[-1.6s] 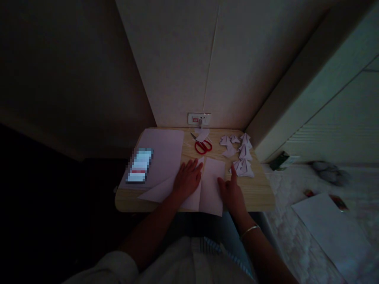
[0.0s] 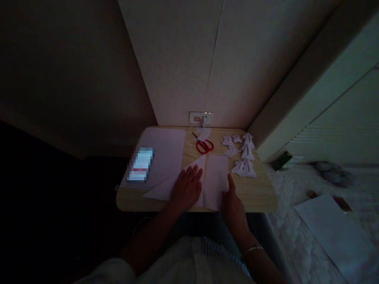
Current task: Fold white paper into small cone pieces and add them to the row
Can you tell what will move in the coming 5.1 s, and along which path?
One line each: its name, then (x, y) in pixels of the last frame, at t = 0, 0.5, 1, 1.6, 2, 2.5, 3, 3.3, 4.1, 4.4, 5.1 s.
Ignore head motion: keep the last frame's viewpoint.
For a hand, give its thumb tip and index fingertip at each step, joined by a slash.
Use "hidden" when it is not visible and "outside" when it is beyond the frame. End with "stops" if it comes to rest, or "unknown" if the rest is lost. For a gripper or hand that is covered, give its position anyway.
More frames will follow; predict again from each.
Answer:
large folded white paper sheet: (185, 188) (185, 189) (185, 188) (186, 188) (190, 188) (180, 186) (200, 176) (202, 171) (198, 167) (207, 171) (203, 194)
narrow white paper strip: (216, 182) (217, 182) (217, 181) (221, 167) (209, 156) (207, 137) stops
right hand: (225, 193)/(230, 177) (227, 195)/(231, 178) (226, 196)/(231, 179) (230, 181)/(235, 167) (220, 160)/(224, 148) (204, 184)/(205, 171) (212, 183)/(213, 171) (214, 180)/(215, 177) (209, 180)/(206, 179) (222, 181)/(218, 179) (225, 199)/(226, 201)

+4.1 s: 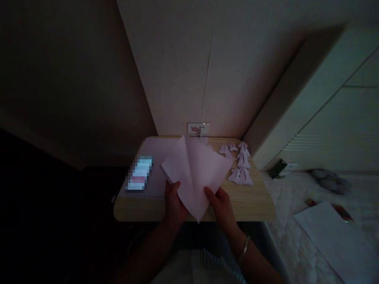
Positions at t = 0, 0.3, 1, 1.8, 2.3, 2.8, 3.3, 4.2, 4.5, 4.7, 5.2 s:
large folded white paper sheet: (195, 175) (204, 179) (200, 202) (190, 207) (198, 183) (200, 182) (199, 181) (198, 185) (198, 183) (200, 184) (203, 197)
left hand: (180, 181)/(177, 174) (176, 178)/(174, 171) (172, 180)/(174, 174) (185, 181)/(176, 166) (195, 155)/(190, 150) (193, 153)/(190, 149) (193, 153)/(189, 150) (193, 152)/(192, 152) (191, 151)/(191, 151) (191, 152)/(190, 151) (197, 164)/(195, 166)
right hand: (206, 188)/(203, 187) (219, 189)/(215, 187) (222, 207)/(223, 209) (209, 205)/(207, 185) (200, 165)/(198, 161) (200, 161)/(197, 157) (200, 162)/(197, 157) (206, 155)/(201, 156) (206, 155)/(201, 159) (206, 156)/(202, 160) (196, 164)/(195, 173)

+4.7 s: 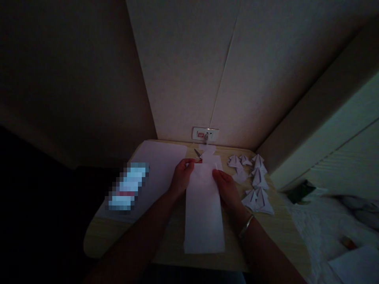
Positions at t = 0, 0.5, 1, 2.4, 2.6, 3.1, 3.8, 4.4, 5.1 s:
large folded white paper sheet: (204, 208) (208, 229) (207, 232) (220, 232) (222, 234) (219, 239) (225, 226) (224, 232) (221, 226)
left hand: (196, 163)/(195, 162) (203, 179)/(200, 182) (199, 180)/(197, 181) (206, 180)/(207, 178) (215, 196)/(217, 197) (208, 201)/(206, 203) (205, 197)/(204, 199) (188, 192)/(188, 194) (194, 203)/(193, 189)
right hand: (214, 170)/(208, 175) (202, 181)/(198, 192) (198, 184)/(197, 195) (220, 203)/(216, 208) (219, 205)/(219, 215) (221, 215)/(232, 229) (277, 228)/(262, 212) (258, 236)/(246, 233) (249, 227)/(244, 232)

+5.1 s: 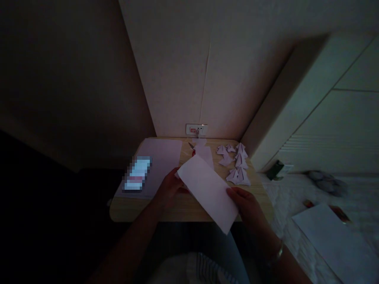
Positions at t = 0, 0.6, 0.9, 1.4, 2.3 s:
large folded white paper sheet: (208, 192) (205, 186) (202, 196) (194, 202) (192, 199)
left hand: (188, 177)/(188, 170) (202, 188)/(200, 169) (186, 173)/(185, 162) (190, 183)/(197, 174) (191, 184)/(196, 172)
right hand: (227, 190)/(225, 195) (200, 193)/(215, 168) (228, 171)/(228, 168) (213, 182)/(216, 173) (214, 173)/(215, 182)

